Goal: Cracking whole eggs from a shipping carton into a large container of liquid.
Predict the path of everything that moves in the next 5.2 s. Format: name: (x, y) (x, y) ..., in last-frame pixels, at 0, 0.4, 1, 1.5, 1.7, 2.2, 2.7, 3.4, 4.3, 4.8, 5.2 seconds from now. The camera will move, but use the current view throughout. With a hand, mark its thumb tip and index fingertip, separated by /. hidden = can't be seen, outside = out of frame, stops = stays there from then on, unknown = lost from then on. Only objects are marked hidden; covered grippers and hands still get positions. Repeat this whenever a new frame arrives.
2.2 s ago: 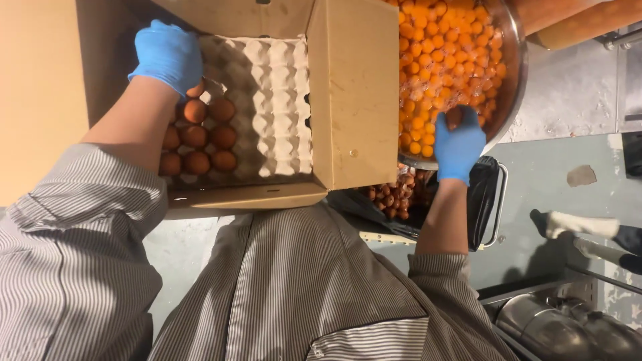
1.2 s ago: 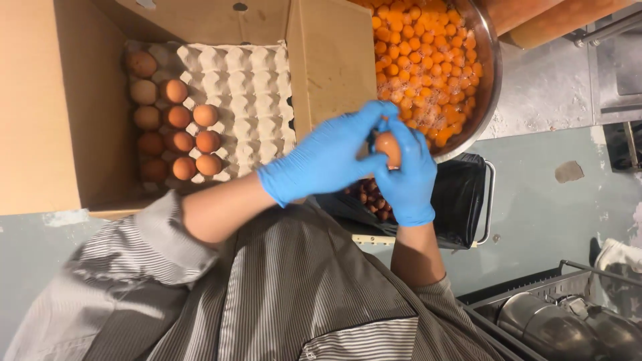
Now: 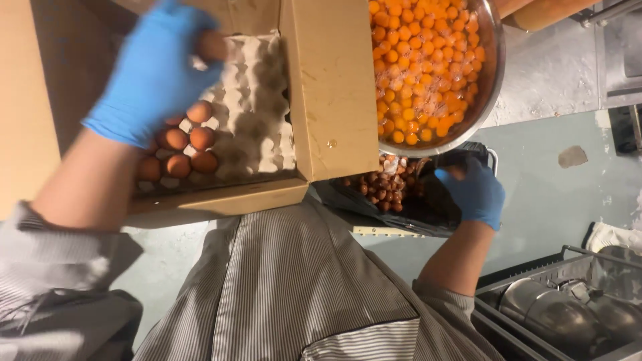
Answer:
brown egg: (212, 46) (401, 141) (426, 118) (461, 170) hidden hidden hidden hidden hidden hidden hidden
brown egg: (200, 111) (200, 111) (207, 99) (225, 74) (346, 115) (430, 151) (449, 106) hidden hidden hidden hidden
brown egg: (170, 82) (170, 82) (170, 82) (170, 82) (170, 82) hidden hidden (420, 139) (459, 174) hidden hidden
brown egg: (202, 137) (202, 137) (202, 137) (202, 137) (202, 137) (202, 137) (202, 137) (202, 137) (228, 100) (440, 143) (450, 129)
pale brown egg: (136, 83) (136, 83) (136, 83) (136, 83) (136, 83) (136, 83) (136, 83) (136, 83) (136, 83) (136, 83) (179, 71)
left hand: (214, 62)/(206, 39) (398, 152)/(404, 110) (206, 108)/(191, 97) (229, 92)/(219, 66) (343, 132)/(344, 94) (230, 88)/(210, 68) (164, 79)/(156, 73) (365, 149)/(363, 101) (239, 123)/(236, 90) (314, 113)/(307, 73) (158, 77)/(152, 79)
right hand: (444, 160)/(470, 150) (389, 137)/(412, 110) (415, 112)/(427, 110) (449, 163)/(482, 144) (403, 152)/(455, 117) (419, 144)/(434, 140) (437, 99)/(452, 98) (399, 136)/(423, 119) (461, 160)/(496, 148) (422, 138)/(443, 127) (436, 122)/(452, 119)

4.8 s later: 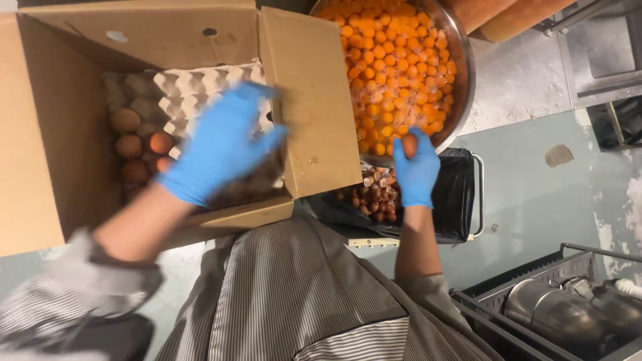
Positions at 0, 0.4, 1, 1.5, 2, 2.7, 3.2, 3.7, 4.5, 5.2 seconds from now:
brown egg: (408, 145) (418, 131) (438, 174) hidden hidden hidden hidden hidden hidden hidden
pale brown egg: (125, 120) (158, 107) (201, 90) (411, 144) (411, 121) hidden hidden hidden hidden hidden
brown egg: (160, 142) (160, 142) (160, 142) (160, 142) (236, 147) (370, 155) (419, 148) (417, 102) hidden hidden
brown egg: (193, 187) (193, 187) (193, 187) (193, 187) (193, 187) (193, 187) (197, 183) (200, 183) (331, 143) (417, 135)
brown egg: (128, 146) (128, 146) (128, 146) (128, 146) (128, 146) (128, 146) (128, 146) (128, 146) (128, 146) (141, 127)
left hand: (281, 131)/(270, 97) (142, 118)/(138, 121) (201, 103)/(202, 76) (295, 129)/(281, 84) (170, 161)/(160, 150) (364, 164)/(364, 114) (196, 196)/(187, 175) (204, 190)/(194, 174) (332, 160)/(329, 124) (152, 140)/(141, 143)
right hand: (393, 143)/(410, 130) (405, 127)/(420, 122) (438, 154)/(465, 148) (395, 139)/(411, 128) (402, 117)/(416, 113) (356, 157)/(379, 124) (403, 144)/(423, 139) (396, 99)/(416, 96) (390, 159)/(419, 132) (403, 132)/(416, 125)

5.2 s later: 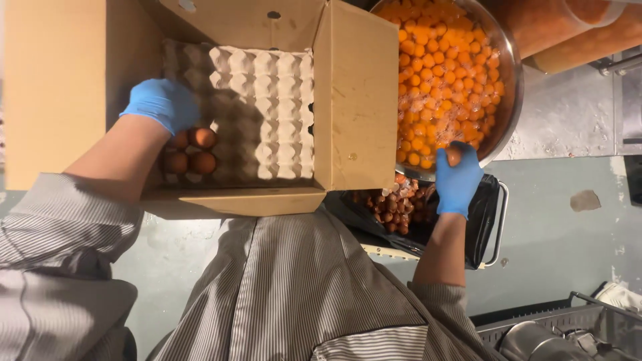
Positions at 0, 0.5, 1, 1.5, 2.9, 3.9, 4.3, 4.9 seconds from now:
brown egg: (452, 155) (499, 175) hidden hidden hidden hidden hidden hidden
brown egg: (198, 92) (202, 82) (404, 172) (451, 162) hidden hidden hidden hidden
brown egg: (203, 137) (203, 137) (203, 137) (207, 137) (457, 178) hidden hidden hidden
brown egg: (203, 162) (203, 162) (203, 162) (203, 162) hidden (405, 164) (451, 172) (497, 156)
brown egg: (179, 138) (179, 138) (179, 138) (179, 138) (179, 138) (179, 138) (183, 124) (189, 101)
left hand: (195, 108)/(184, 109) (204, 93)/(200, 78) (378, 184)/(388, 148) (209, 145)/(190, 145) (230, 163)/(223, 138) (396, 181)/(397, 142) (249, 129)/(228, 107) (184, 107)/(178, 95)
right hand: (439, 150)/(453, 145) (481, 166)/(497, 165) (384, 170)/(406, 152) (434, 157)/(455, 153) (440, 168)/(456, 165) (404, 180)/(460, 147) (436, 167)/(453, 162) (474, 146)/(493, 149)

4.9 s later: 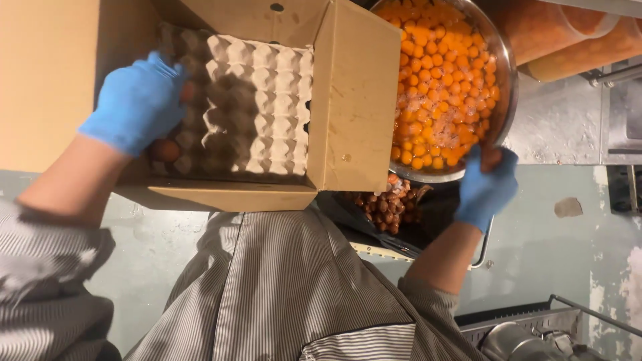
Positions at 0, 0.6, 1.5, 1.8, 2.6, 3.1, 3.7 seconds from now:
brown egg: (187, 92) (413, 163) (490, 178) hidden hidden hidden hidden
brown egg: (166, 150) (166, 150) (182, 127) (361, 152) (447, 146) (498, 178) hidden
paper pulp egg tray: (233, 107) (233, 107) (233, 107) (233, 107) (233, 107) (251, 111) (255, 100)
left hand: (180, 98)/(174, 86) (341, 159)/(331, 125) (183, 142)/(186, 113) (356, 173)/(365, 132) (248, 168)/(285, 146) (263, 163)/(298, 162) (263, 142)/(280, 110)
right hand: (469, 147)/(486, 150) (386, 160)/(410, 144) (467, 165)/(491, 164) (404, 177)/(450, 148) (436, 140)/(454, 135) (480, 166)/(497, 174) (452, 195)/(474, 191)

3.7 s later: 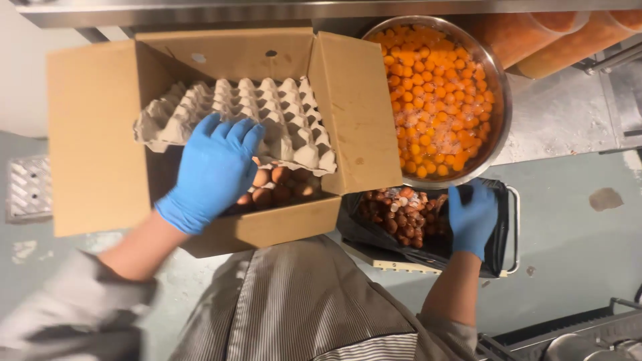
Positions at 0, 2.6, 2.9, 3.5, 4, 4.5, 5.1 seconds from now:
paper pulp egg tray: (239, 124) outside hidden hidden hidden hidden hidden
brown egg: hidden (282, 144) (325, 150) (426, 164) (434, 135) (460, 118) hidden
pale brown egg: hidden (285, 176) (285, 176) (285, 176) (285, 176) (325, 165) (383, 149)
left hand: (248, 159)/(259, 128) (286, 173)/(296, 169) (283, 153)/(280, 156) (306, 141)/(303, 121) (276, 183)/(281, 172) (282, 175)/(276, 175) (378, 160)/(371, 127)

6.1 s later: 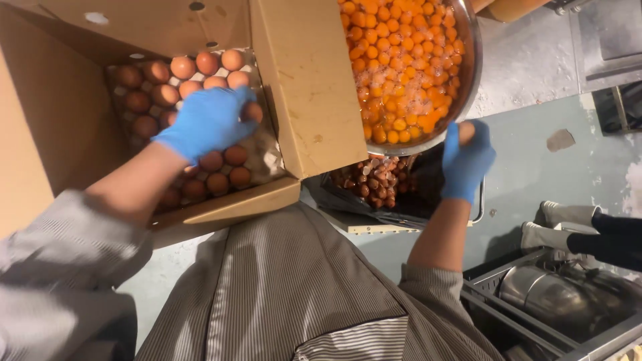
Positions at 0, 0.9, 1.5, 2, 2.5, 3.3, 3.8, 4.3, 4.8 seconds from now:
brown egg: (252, 112) (436, 140) (460, 148) hidden hidden hidden hidden hidden hidden
brown egg: (252, 107) (252, 107) (243, 77) (418, 141) (430, 123) hidden hidden hidden hidden
brown egg: (238, 80) (238, 80) (238, 80) (238, 80) (257, 83) (406, 94) (429, 145) (442, 110) hidden
brown egg: (233, 59) (233, 59) (233, 59) (233, 59) (233, 59) (233, 59) (244, 64) (252, 67) (373, 106)
left hand: (255, 121)/(246, 106) (254, 79)/(243, 70) (248, 95)/(240, 69) (385, 146)/(382, 115) (256, 90)/(250, 74) (401, 118)/(398, 79) (252, 41)/(245, 35) (248, 71)/(246, 57) (369, 125)/(368, 82)
right hand: (447, 124)/(463, 122) (421, 136)/(436, 130) (442, 136)/(463, 137) (404, 137)/(421, 121) (414, 120)/(433, 114) (422, 137)/(483, 110) (412, 142)/(428, 134) (425, 106)/(445, 102) (401, 139)/(439, 107)

